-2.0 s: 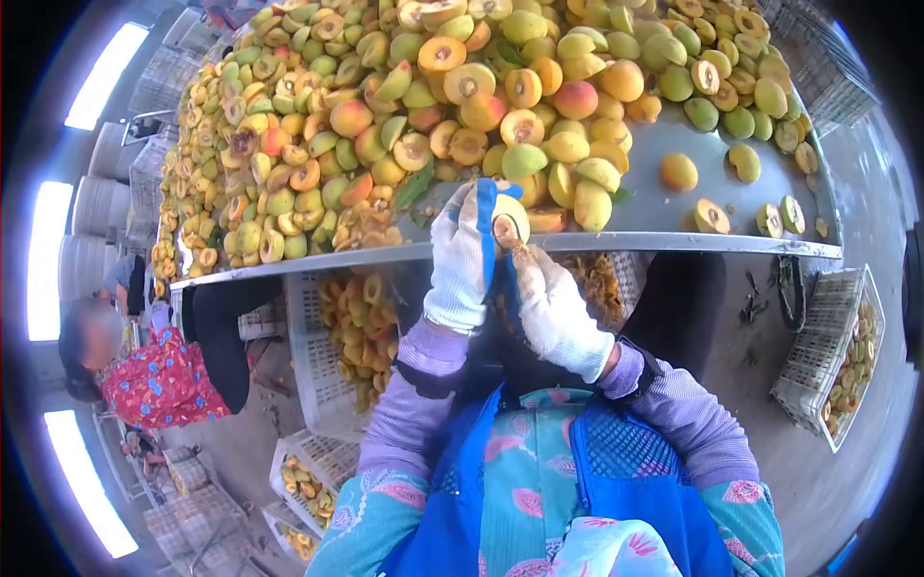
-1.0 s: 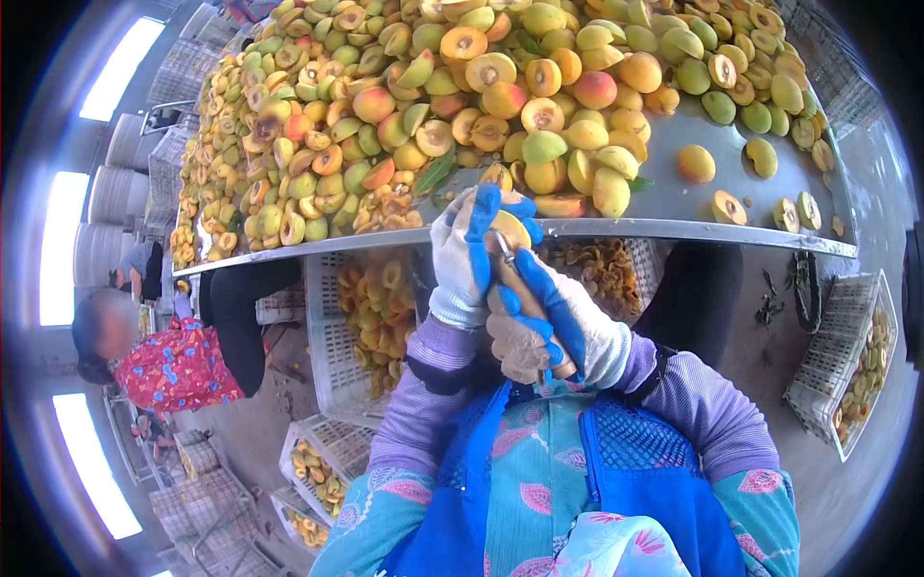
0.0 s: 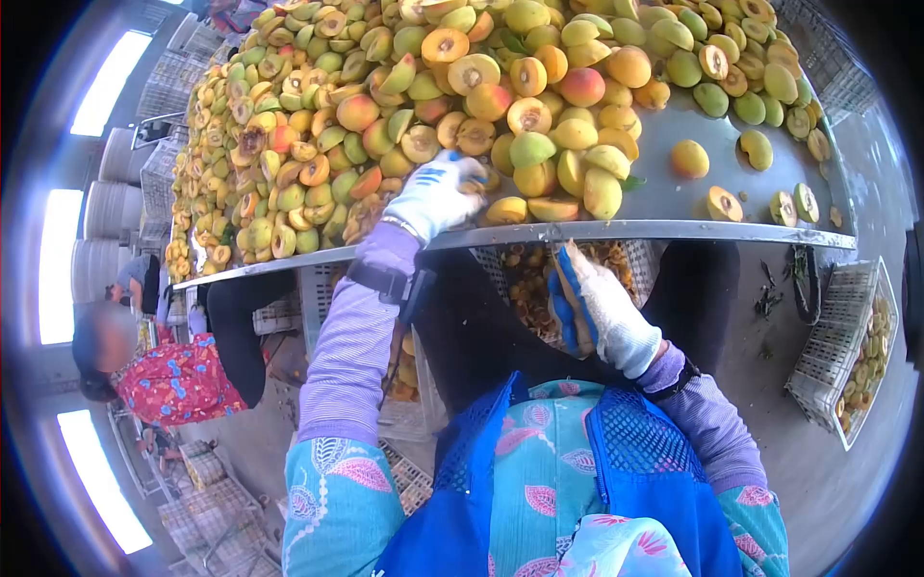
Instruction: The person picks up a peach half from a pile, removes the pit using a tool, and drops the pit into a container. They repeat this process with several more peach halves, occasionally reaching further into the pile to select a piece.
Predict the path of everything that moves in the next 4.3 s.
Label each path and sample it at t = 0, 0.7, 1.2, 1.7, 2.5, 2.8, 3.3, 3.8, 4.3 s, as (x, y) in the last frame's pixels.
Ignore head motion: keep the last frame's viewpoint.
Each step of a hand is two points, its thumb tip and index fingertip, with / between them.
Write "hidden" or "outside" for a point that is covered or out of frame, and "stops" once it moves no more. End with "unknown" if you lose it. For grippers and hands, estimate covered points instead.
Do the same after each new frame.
wooden-handled pitting tool: (572, 296) (513, 246) (522, 260) (539, 294) (520, 326) (562, 319) (576, 313) (595, 305) (592, 307)
yellow peach half: (484, 177) (493, 223) (516, 223) (528, 224) (435, 259) hidden hidden hidden hidden
yellow-orange peach half: (507, 211) (507, 211) (507, 211) (507, 211) (507, 211) (507, 211) (522, 228) (461, 200) (492, 234)
left hand: (472, 189)/(478, 168) (484, 197)/(486, 184) (498, 193)/(511, 191) (526, 186)/(542, 194) (427, 239)/(444, 224) (493, 210)/(480, 177) (529, 207)/(532, 195) (416, 182)/(462, 157) (473, 211)/(485, 179)
right hand: (565, 244)/(553, 286) (516, 239)/(516, 246) (524, 243)/(505, 272) (545, 238)/(526, 297) (526, 277)/(532, 350) (558, 281)/(550, 327) (569, 275)/(553, 313) (595, 267)/(572, 307) (595, 265)/(567, 311)

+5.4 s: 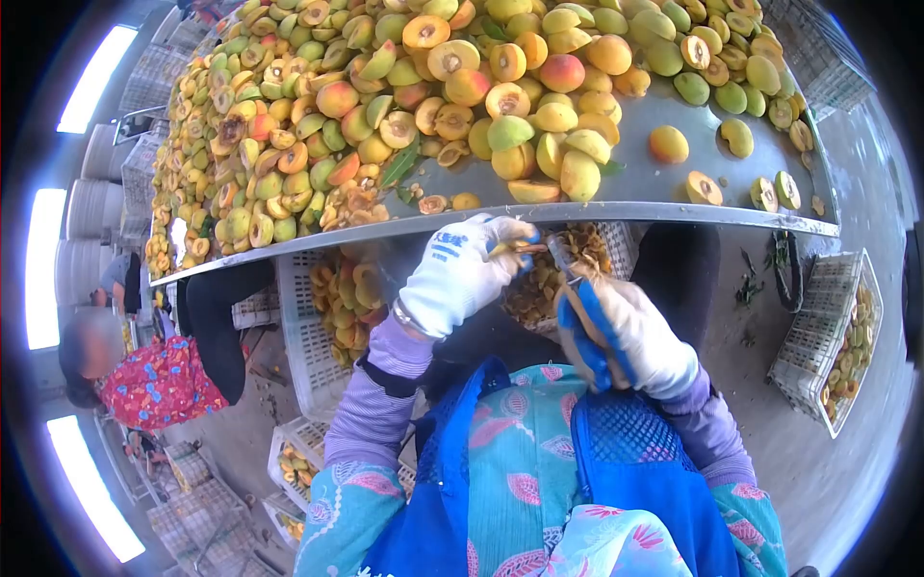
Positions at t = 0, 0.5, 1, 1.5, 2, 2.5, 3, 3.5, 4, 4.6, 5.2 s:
wooden-handled pitting tool: (583, 310) (530, 264) (521, 255) (517, 290) (520, 279) (515, 294) (519, 279) (523, 280) (541, 283) (513, 212) (503, 228)
yellow-orange peach half: (513, 254) (498, 240) (499, 239) (512, 229) (494, 232) (496, 239) (507, 214) (503, 227) hidden hidden hidden
pale green peach half: (510, 133) (510, 133) (510, 133) (510, 133) (510, 133) (510, 133) (510, 133) (510, 133) (510, 133) (475, 187) (486, 214)
left hand: (531, 268)/(533, 240) (483, 224)/(494, 201) (482, 189)/(501, 196) (508, 186)/(521, 195) (504, 181)/(527, 207) (520, 199)/(529, 210) (500, 162)/(524, 187) (511, 173)/(535, 211) (360, 231)/(350, 225) (444, 145)/(488, 147) (455, 154)/(509, 172)
right hand: (587, 279)/(568, 321) (531, 266)/(539, 278) (524, 252)/(522, 257) (516, 250)/(496, 297) (518, 235)/(512, 294) (510, 242)/(497, 291) (515, 229)/(499, 278) (527, 228)/(515, 271) (540, 246)/(529, 291) (512, 204)/(517, 213) (508, 228)/(514, 235)

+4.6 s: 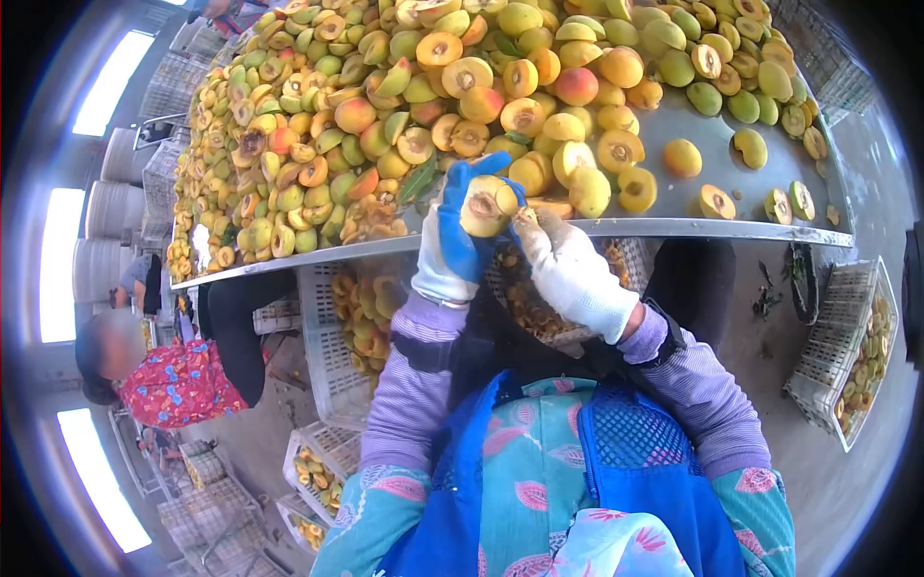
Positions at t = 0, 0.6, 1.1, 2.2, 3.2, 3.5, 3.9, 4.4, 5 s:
wooden-handled pitting tool: (525, 231) (515, 247) (530, 264) (565, 305) (516, 235) (518, 243) (531, 295) (581, 297) (509, 223)
pale green peach half: (488, 206) (498, 233) (527, 219) hidden hidden hidden hidden hidden hidden
yellow peach half: (530, 175) (530, 175) (530, 175) hidden (512, 203) (516, 210) (517, 221) hidden hidden
orange blushed peach half: (552, 208) (552, 208) (552, 208) (552, 208) (552, 208) (552, 208) (552, 208) (552, 208) (494, 205)
left hand: (457, 166)/(501, 166) (467, 176)/(521, 191) (518, 186)/(537, 188) (536, 180)/(513, 151) (482, 169)/(500, 170) (492, 176)/(505, 177) (503, 179)/(528, 191) (543, 207)/(525, 191) (464, 159)/(511, 169)
right hand: (523, 224)/(530, 231) (519, 248)/(527, 253) (528, 253)/(518, 270) (563, 259)/(551, 301) (514, 231)/(504, 248) (515, 237)/(501, 262) (527, 240)/(516, 294) (587, 249)/(567, 293) (510, 228)/(514, 222)

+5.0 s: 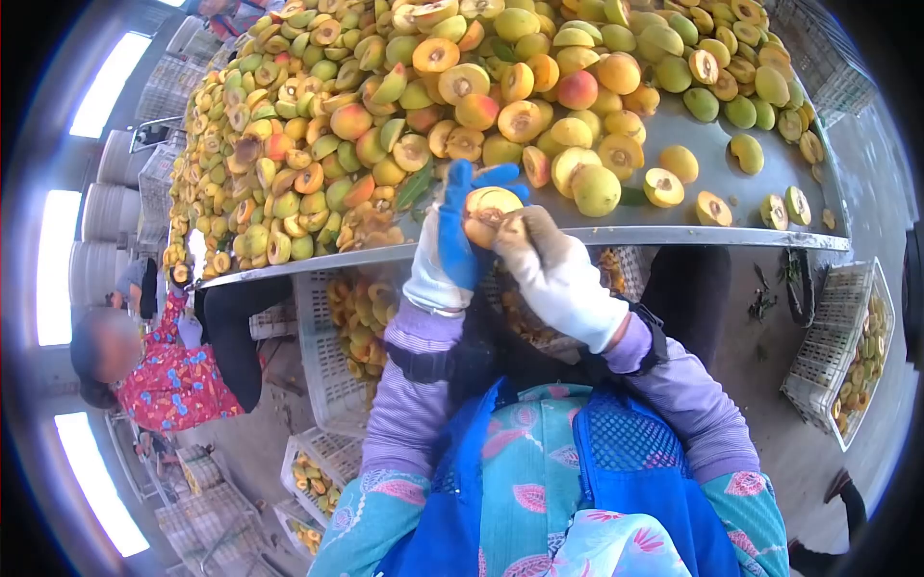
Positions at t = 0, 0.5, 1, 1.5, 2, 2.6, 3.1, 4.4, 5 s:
wooden-handled pitting tool: (505, 234) (518, 260) (529, 254) (530, 302) (508, 314) (542, 246) (506, 262) (512, 249) (515, 251)
orange blushed peach half: (491, 216) (491, 236) (518, 221) (520, 234) (354, 292) hidden hidden hidden hidden
orange peach half: (465, 144) (465, 144) (465, 144) (465, 144) (465, 144) (462, 178) (481, 234) (505, 226) (499, 228)
left hand: (461, 169)/(507, 178) (466, 190)/(506, 187) (531, 204)/(534, 182) (521, 186)/(540, 202) (357, 253)/(358, 250) (470, 179)/(464, 165) (470, 209)/(477, 198) (489, 190)/(506, 197) (477, 190)/(497, 191)
right hand: (507, 239)/(511, 233) (514, 253)/(502, 266) (532, 232)/(511, 265) (533, 245)/(511, 299) (503, 273)/(501, 320) (537, 227)/(524, 256) (513, 257)/(517, 263) (520, 247)/(507, 271) (518, 250)/(512, 259)

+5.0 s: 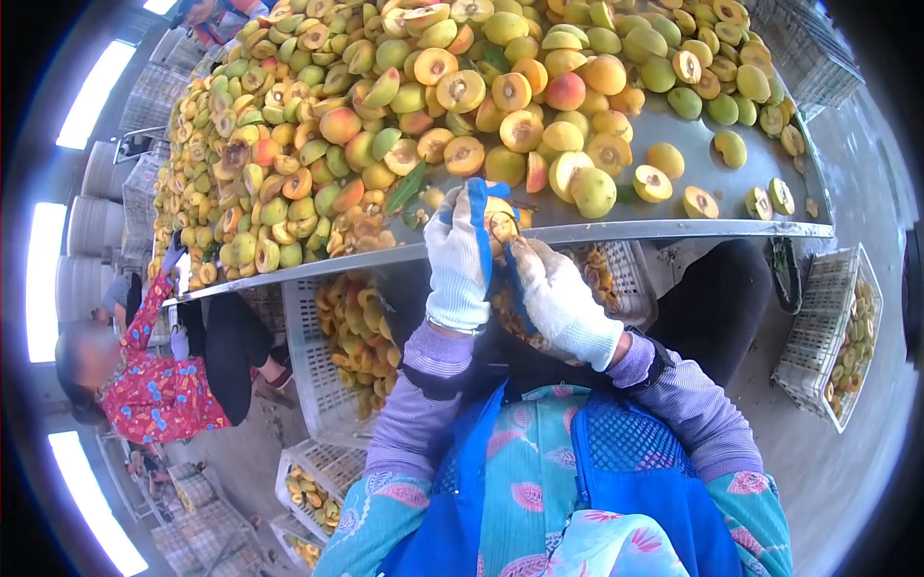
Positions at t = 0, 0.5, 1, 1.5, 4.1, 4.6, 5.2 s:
wooden-handled pitting tool: (513, 248) (505, 261) (525, 312) (522, 325) (548, 306) (537, 219) (504, 249)
orange peach half: (500, 224) (502, 237) (516, 244) (505, 265) (406, 277) hidden hidden
red-blushed peach half: (463, 154) (463, 154) (463, 154) (463, 154) (463, 154) (479, 160) (482, 236)
left hand: (476, 188)/(494, 189) (487, 197)/(504, 205) (509, 202)/(525, 221) (526, 224)/(530, 244) (395, 249)/(416, 259) (481, 155)/(462, 150) (454, 191)/(496, 193)
right hand: (517, 247)/(508, 257) (504, 269)/(495, 267) (520, 257)/(504, 305) (517, 258)/(502, 311) (545, 260)/(533, 310) (540, 214)/(537, 240) (505, 250)/(514, 257)

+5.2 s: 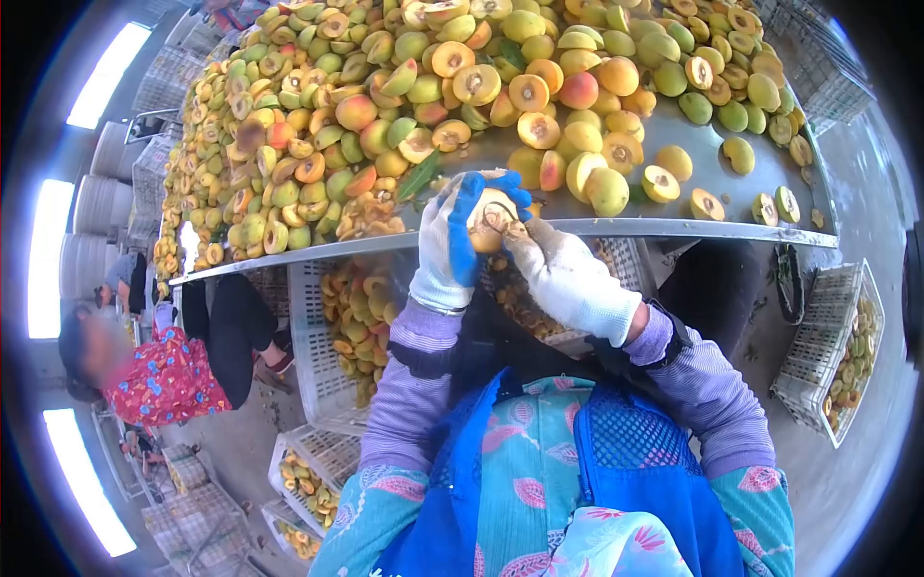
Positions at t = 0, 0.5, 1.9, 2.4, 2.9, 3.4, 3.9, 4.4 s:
wooden-handled pitting tool: (513, 235) (520, 250) (484, 294) (541, 313) (536, 182) (527, 231) (537, 240) (536, 284)
red-blushed peach half: (492, 219) (515, 227) (460, 228) hidden hidden hidden hidden hidden
golden peach half: (450, 136) (450, 136) (450, 136) (451, 131) (489, 199) (509, 215) (536, 213) (505, 228)
left hand: (467, 175)/(508, 180) (498, 191)/(522, 195) (439, 186)/(468, 195) (444, 137)/(433, 125) (476, 185)/(477, 167) (508, 206)/(505, 174) (522, 169)/(535, 179) (518, 183)/(533, 198)
right hand: (514, 236)/(522, 244) (518, 256)/(511, 267) (478, 246)/(470, 303) (532, 272)/(530, 314) (541, 166)/(524, 190) (526, 233)/(524, 237) (533, 238)/(523, 250) (528, 229)/(513, 278)

